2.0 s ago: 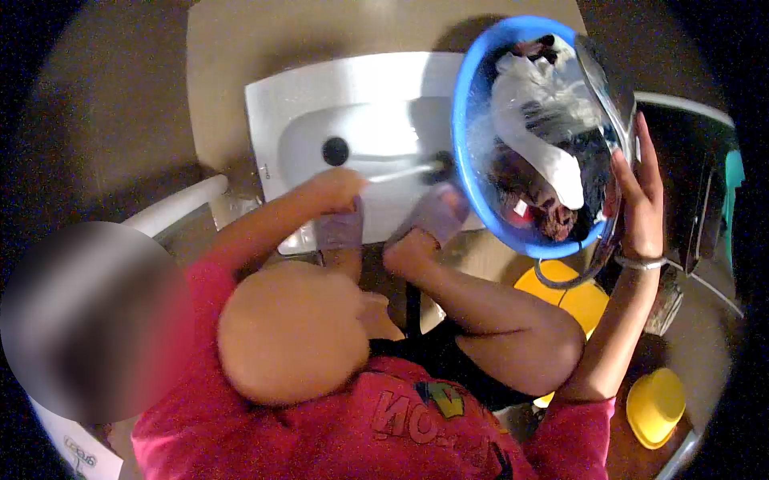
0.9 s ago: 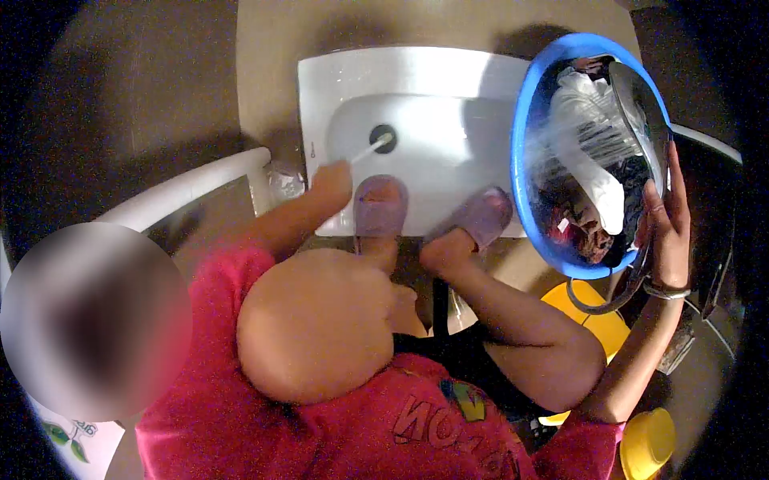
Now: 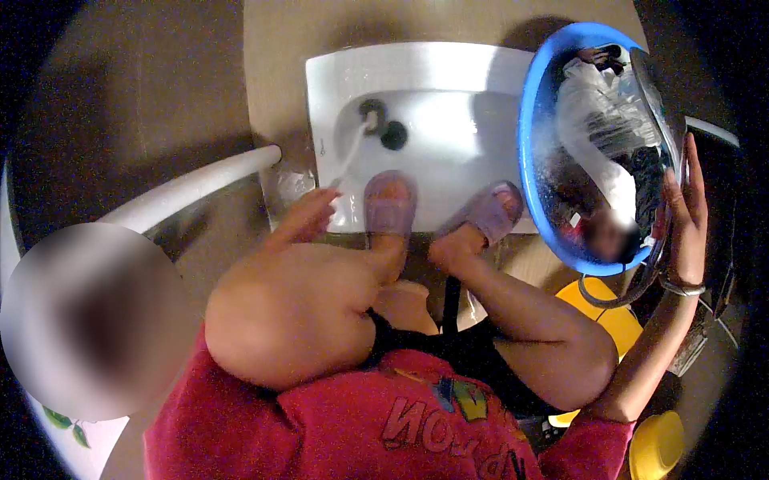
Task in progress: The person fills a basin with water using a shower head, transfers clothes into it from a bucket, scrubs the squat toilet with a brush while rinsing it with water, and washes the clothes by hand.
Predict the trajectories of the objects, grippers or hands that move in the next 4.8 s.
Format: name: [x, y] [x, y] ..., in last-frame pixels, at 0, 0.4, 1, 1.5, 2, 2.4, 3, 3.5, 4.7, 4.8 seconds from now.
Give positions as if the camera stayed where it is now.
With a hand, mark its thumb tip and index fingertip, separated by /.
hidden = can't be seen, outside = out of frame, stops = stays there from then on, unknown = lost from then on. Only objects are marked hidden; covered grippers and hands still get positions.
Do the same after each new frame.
white-handled toilet brush: [352, 152] [395, 158] [464, 149] [447, 158] [463, 145] [428, 123] [430, 148] [431, 171] [424, 121] [447, 128]
chrome shower head: [655, 114] [661, 115] [634, 120] [530, 108] [466, 106] [417, 85] [446, 154] [463, 146] [614, 57] [606, 54]
left hand: [346, 209]/[340, 216] [350, 181]/[347, 177] [427, 161]/[427, 158] [413, 169]/[410, 170] [432, 149]/[441, 131] [399, 128]/[402, 118] [396, 161]/[394, 142] [397, 186]/[395, 177] [384, 136]/[387, 127] [411, 136]/[409, 133]
right hand: [669, 171]/[683, 139] [671, 172]/[688, 137] [651, 187]/[659, 142] [560, 174]/[583, 99] [503, 176]/[517, 93] [456, 160]/[486, 64] [488, 200]/[476, 128] [507, 217]/[497, 140] [617, 126]/[642, 75] [612, 125]/[636, 73]

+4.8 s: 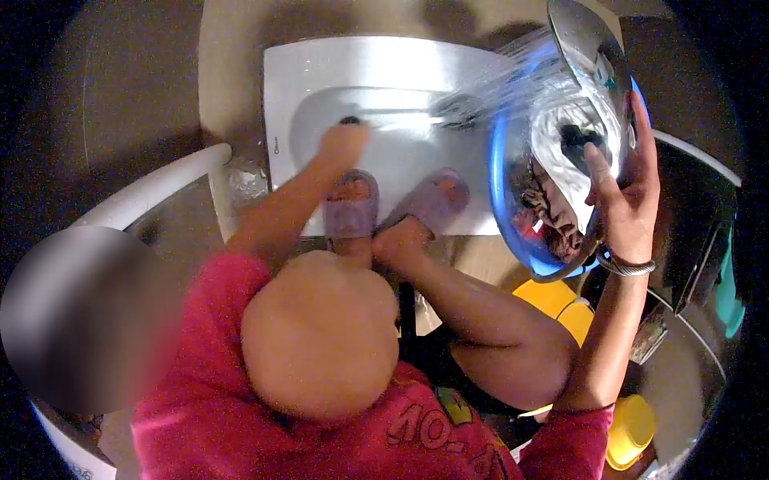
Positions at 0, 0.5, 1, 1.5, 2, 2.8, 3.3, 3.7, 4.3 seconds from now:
white-handled toilet brush: [402, 125] [283, 131] [290, 179] [289, 190] [439, 151] [417, 302] [415, 317] [318, 290] hidden
chrome shower head: [598, 74] [585, 82] [617, 107] [625, 129] [622, 115] [618, 170] [580, 141] [583, 136] [594, 147]
left hand: [363, 133]/[361, 129] [272, 183]/[278, 160] [262, 189]/[253, 188] [269, 202]/[262, 197] [416, 138]/[408, 137] [359, 154]/[380, 147] [340, 183]/[359, 164] [270, 158]/[275, 139] unknown
right hand: [591, 150]/[627, 99] [588, 153]/[622, 97] [608, 165]/[644, 117] [598, 171]/[640, 141] [600, 166]/[643, 131] [592, 226]/[649, 179] [552, 216]/[616, 148] [571, 209]/[621, 149] [579, 213]/[621, 162]

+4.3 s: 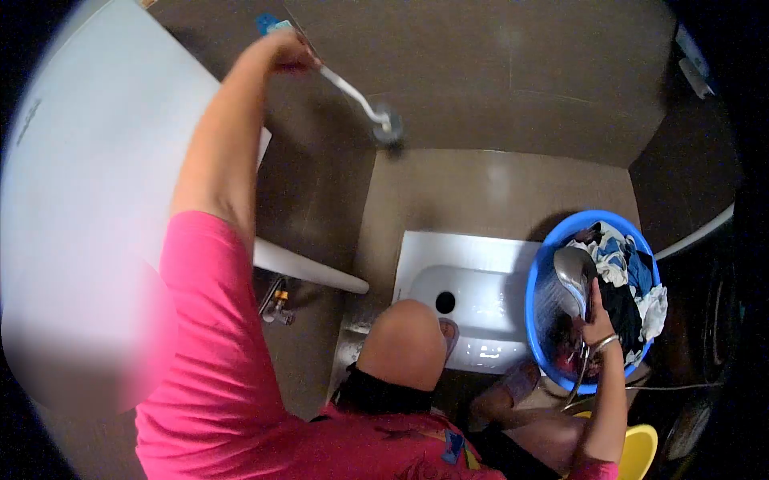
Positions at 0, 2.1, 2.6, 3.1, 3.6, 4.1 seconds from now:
white-handled toilet brush: [344, 86] hidden hidden hidden [310, 62] [310, 62]
chrome shower head: [578, 276] hidden hidden hidden [627, 255] [642, 268]

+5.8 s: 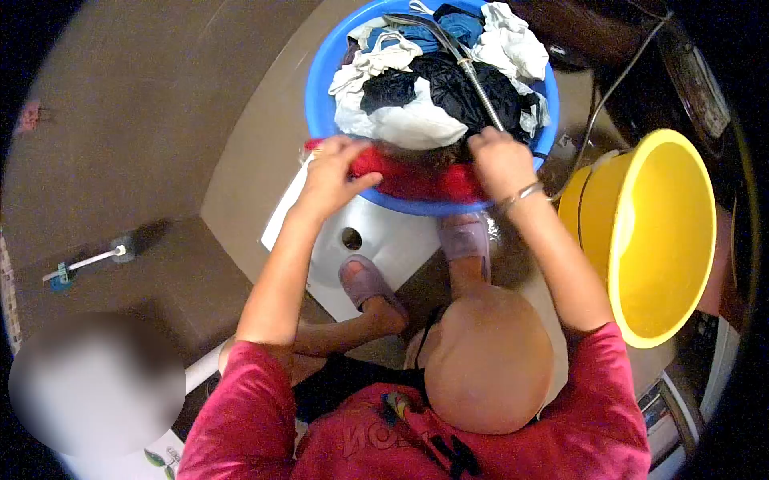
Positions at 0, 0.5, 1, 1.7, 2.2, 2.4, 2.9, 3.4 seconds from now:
red garment: [408, 176] [403, 164] [388, 165] [311, 127] [409, 166] [413, 162] [419, 154] [368, 130]
left hand: [381, 186]/[372, 147] [413, 168]/[398, 131] [369, 153]/[383, 156] [320, 93]/[373, 94] [394, 171]/[385, 134] [416, 186]/[401, 140] [413, 166]/[401, 134] [361, 158]/[341, 105]
right hand: [472, 162]/[478, 153] [425, 153]/[418, 127] [419, 160]/[408, 146] [192, 98]/[150, 40] [447, 159]/[424, 148] [437, 169]/[427, 156] [419, 150]/[427, 144] [302, 141]/[306, 122]

